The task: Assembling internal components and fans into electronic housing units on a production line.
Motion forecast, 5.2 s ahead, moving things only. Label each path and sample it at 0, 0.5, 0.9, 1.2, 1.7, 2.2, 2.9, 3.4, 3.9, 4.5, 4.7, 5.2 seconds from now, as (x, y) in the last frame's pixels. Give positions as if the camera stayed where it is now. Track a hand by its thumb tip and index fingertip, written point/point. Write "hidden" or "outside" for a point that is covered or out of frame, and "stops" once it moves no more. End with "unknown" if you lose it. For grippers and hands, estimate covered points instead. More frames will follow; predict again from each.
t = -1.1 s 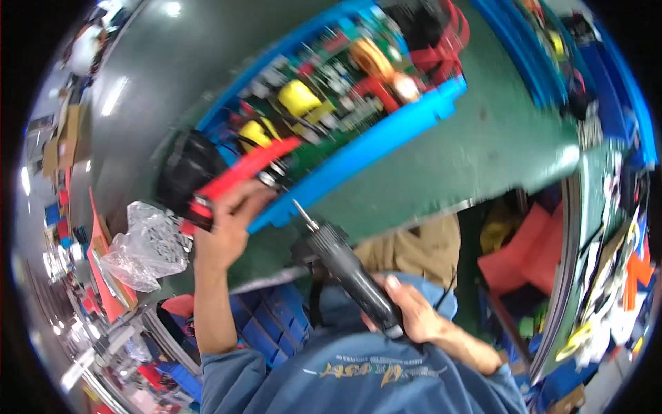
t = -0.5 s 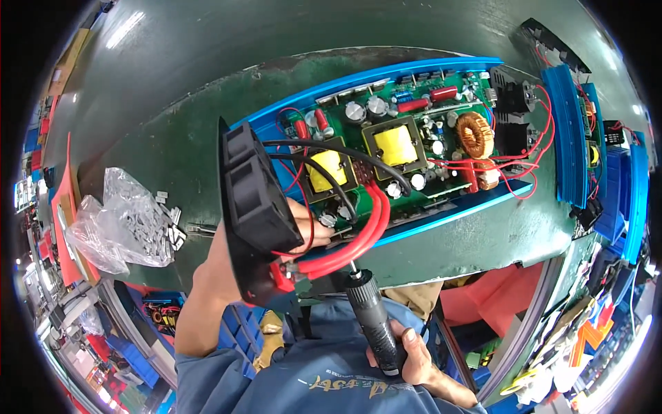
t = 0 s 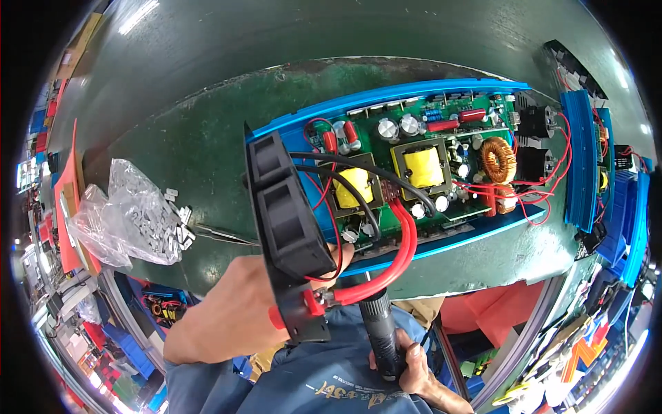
black electric screwdriver: (379, 323) (384, 327) (415, 322) (397, 314) (397, 314) (393, 307) (392, 323) (399, 323) (405, 323) (427, 311) (407, 313) (422, 309)
small metal clip: hidden hidden hidden hidden (342, 242) (383, 212) hidden hidden hidden hidden hidden hidden
left hand: (314, 302)/(339, 256) (315, 292)/(334, 269) (173, 207)/(168, 188) (148, 200)/(147, 188) (326, 258)/(329, 241) (361, 217)/(372, 209) (363, 248)/(380, 234) (355, 278)/(393, 239) (345, 274)/(377, 233) (188, 221)/(186, 209) (172, 218)/(173, 207) (286, 323)/(302, 317)
right hand: (417, 348)/(370, 339) (417, 331)/(358, 333) (440, 341)/(406, 320) (416, 340)/(396, 312) (408, 337)/(398, 310) (411, 332)/(392, 308) (418, 335)/(367, 333) (429, 336)/(377, 332) (433, 329)/(383, 328) (446, 331)/(413, 314) (427, 334)/(404, 310) (430, 329)/(419, 304)

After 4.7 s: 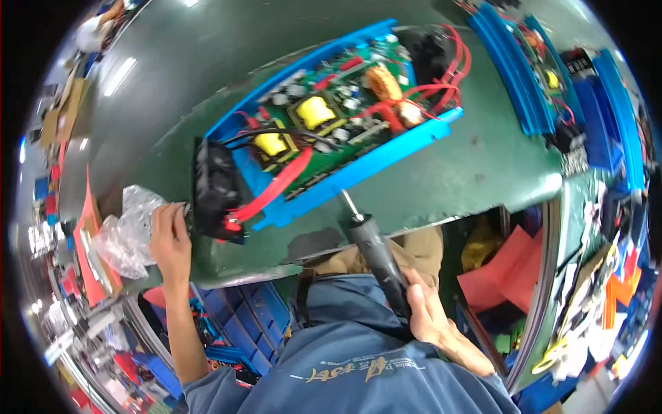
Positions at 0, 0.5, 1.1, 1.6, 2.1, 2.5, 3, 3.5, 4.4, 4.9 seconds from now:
black electric screwdriver: (379, 261) (383, 251) (378, 253) (376, 249) (387, 266) (383, 267) (421, 255) (519, 148) stops
blue housing with circuit board and fan panel: (329, 124) (329, 124) (329, 124) (329, 124) (329, 124) (329, 124) (329, 124) (342, 117) (372, 149) (328, 114)
small metal clip: hidden (259, 268) (333, 162) hidden hidden hidden hidden hidden hidden hidden
left hand: (174, 214)/(174, 205) (249, 265)/(254, 250) (309, 159)/(312, 148) (310, 163)/(315, 154) (322, 182)/(328, 170) (323, 197)/(327, 176) (326, 135)/(327, 117) (326, 61)/(279, 82) (348, 187)/(379, 220) (295, 210)/(315, 197)
right hand: (411, 284)/(391, 269) (411, 277)/(399, 257) (404, 282)/(393, 260) (404, 280)/(390, 258) (430, 270)/(380, 289) (418, 274)/(377, 289) (446, 272)/(408, 267) (534, 198)/(548, 188) (441, 250)/(447, 239) (430, 206)/(422, 196)

